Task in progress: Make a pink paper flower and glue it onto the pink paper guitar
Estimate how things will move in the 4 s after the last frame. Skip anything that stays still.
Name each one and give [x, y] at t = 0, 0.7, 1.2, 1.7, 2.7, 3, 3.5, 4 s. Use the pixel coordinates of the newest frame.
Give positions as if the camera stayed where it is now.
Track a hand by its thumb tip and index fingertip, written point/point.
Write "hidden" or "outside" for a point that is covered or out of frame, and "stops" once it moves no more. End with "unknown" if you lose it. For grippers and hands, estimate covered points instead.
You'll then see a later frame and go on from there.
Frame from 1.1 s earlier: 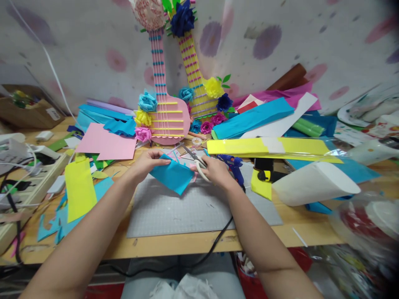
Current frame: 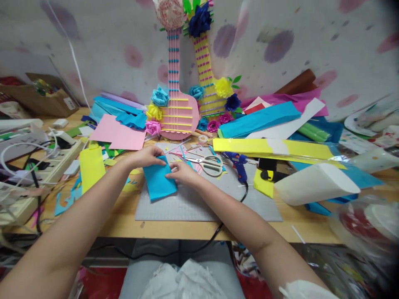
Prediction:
stack of blue paper sheets: [160, 179] [154, 177] [151, 176] [147, 171] stops
white-handled scissors: [208, 164] [208, 164] [202, 162] [209, 160] [216, 161] [215, 161] [213, 156] [208, 166]
bunch of paper scraps: [191, 162] [191, 162] [191, 162] [196, 162] [198, 156] [190, 151] [184, 148] [168, 150]
right hand: [164, 177]/[167, 171] [182, 166]/[180, 165] [210, 165]/[207, 160] [212, 169]/[215, 161] [210, 166]/[212, 160] [210, 165]/[211, 160] [209, 161]/[208, 156] [187, 156]/[188, 152]

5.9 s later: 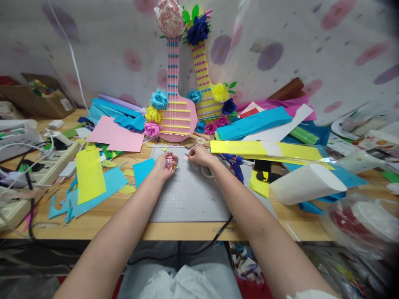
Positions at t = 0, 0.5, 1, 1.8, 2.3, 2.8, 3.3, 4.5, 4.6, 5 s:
bunch of paper scraps: [171, 162] [180, 165] [175, 160] [171, 158] [173, 163] [182, 165] [175, 165] [124, 158] [108, 160] [86, 220]
left hand: [171, 153]/[170, 154] [179, 145]/[183, 154] [174, 151]/[175, 154] [171, 150]/[172, 155] [176, 153]/[177, 153] [180, 146]/[183, 156] [176, 148]/[173, 156] [126, 138]/[127, 152] [116, 149]/[113, 158] [119, 176]/[123, 174]
right hand: [189, 159]/[190, 160] [179, 155]/[178, 155] [182, 156]/[179, 154] [193, 157]/[191, 154] [194, 155]/[191, 151] [182, 154]/[185, 150] [192, 154]/[192, 150] [179, 168]/[182, 164] [180, 168]/[182, 165] [180, 169]/[181, 167]

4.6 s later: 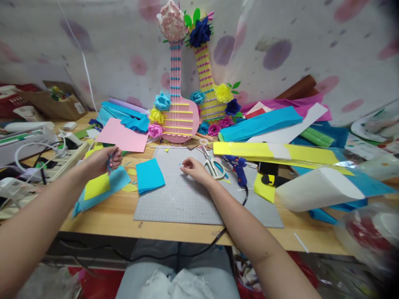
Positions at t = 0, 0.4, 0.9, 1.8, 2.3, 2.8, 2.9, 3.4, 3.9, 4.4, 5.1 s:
stack of blue paper sheets: [150, 175] [150, 175] [151, 176] [160, 160] [158, 161] [161, 161] [163, 161] [169, 162] [168, 157] [158, 155] [157, 155]
single blue paper sheet: hidden hidden hidden hidden hidden hidden [163, 156] [165, 151] [176, 164] [178, 175] [182, 170]
bunch of paper scraps: [112, 159] [91, 215] stops
left hand: [119, 149]/[116, 157] [121, 174]/[125, 172] [150, 170]/[150, 158] [154, 155]/[147, 143] [146, 161]/[152, 151] [163, 169]/[163, 155] [163, 168]/[162, 154] [162, 163]/[158, 149] [162, 162]/[151, 146] [155, 159]/[143, 145] [172, 172]/[172, 171]
right hand: [181, 169]/[183, 166] [181, 170]/[182, 168] [182, 170]/[183, 168] [182, 165]/[181, 166] [171, 165]/[163, 165] [170, 156]/[167, 156] [172, 155]/[169, 154] [177, 147]/[178, 144] [192, 165]/[191, 160] [195, 178]/[190, 175] [194, 173]/[190, 166]

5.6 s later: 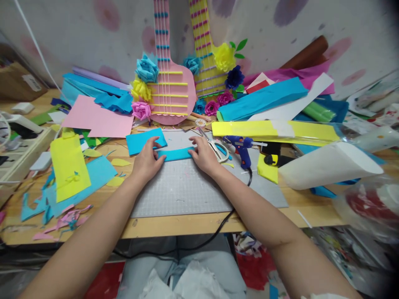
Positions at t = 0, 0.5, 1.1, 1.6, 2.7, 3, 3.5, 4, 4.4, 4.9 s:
single blue paper sheet: [176, 154] [174, 155] [176, 155] [176, 155] [167, 156] [169, 156] [172, 155] [173, 154] [174, 155] [175, 151]
left hand: [164, 156]/[160, 139] [162, 157]/[161, 144] [172, 156]/[168, 154] [172, 159]/[167, 154] [156, 159]/[155, 151] [160, 158]/[157, 148] [173, 160]/[168, 148] [175, 158]/[171, 147] [168, 154]/[167, 145] [170, 159]/[171, 153]
right hand: [191, 151]/[188, 141] [188, 150]/[188, 146] [179, 153]/[187, 148] [186, 154]/[188, 149] [178, 160]/[171, 155] [182, 160]/[174, 146] [184, 155]/[175, 149] [184, 150]/[179, 152] [181, 155]/[172, 152] [184, 157]/[177, 159]

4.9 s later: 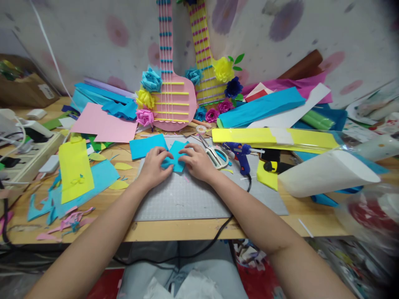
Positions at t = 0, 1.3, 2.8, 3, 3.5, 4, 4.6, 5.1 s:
single blue paper sheet: [176, 156] [178, 155] [179, 153] [179, 153] [177, 155] [181, 155] [179, 148] [174, 150]
left hand: [171, 164]/[172, 158] [171, 168]/[172, 164] [181, 167]/[176, 164] [176, 168]/[175, 164] [172, 160]/[170, 152] [174, 157]/[170, 148] [177, 151]/[168, 148] [173, 153]/[163, 147]
right hand: [185, 162]/[178, 164] [179, 165]/[182, 166] [182, 164]/[182, 154] [182, 165]/[183, 154] [185, 158]/[183, 154] [195, 154]/[190, 151] [190, 151]/[196, 148] [190, 154]/[194, 147]

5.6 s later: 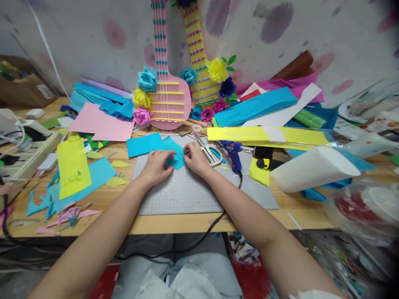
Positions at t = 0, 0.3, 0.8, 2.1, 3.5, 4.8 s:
single blue paper sheet: [173, 152] [172, 151] [172, 149] [172, 149] [171, 149] [181, 156]
left hand: [171, 167]/[177, 157] [173, 165]/[176, 157] [175, 165]/[176, 160] [176, 160]/[172, 160] [166, 162]/[172, 159] [164, 153]/[161, 144]
right hand: [187, 156]/[183, 153] [179, 168]/[179, 163] [178, 161]/[180, 161] [182, 161]/[180, 156] [176, 161]/[178, 157] [195, 149]/[193, 151]

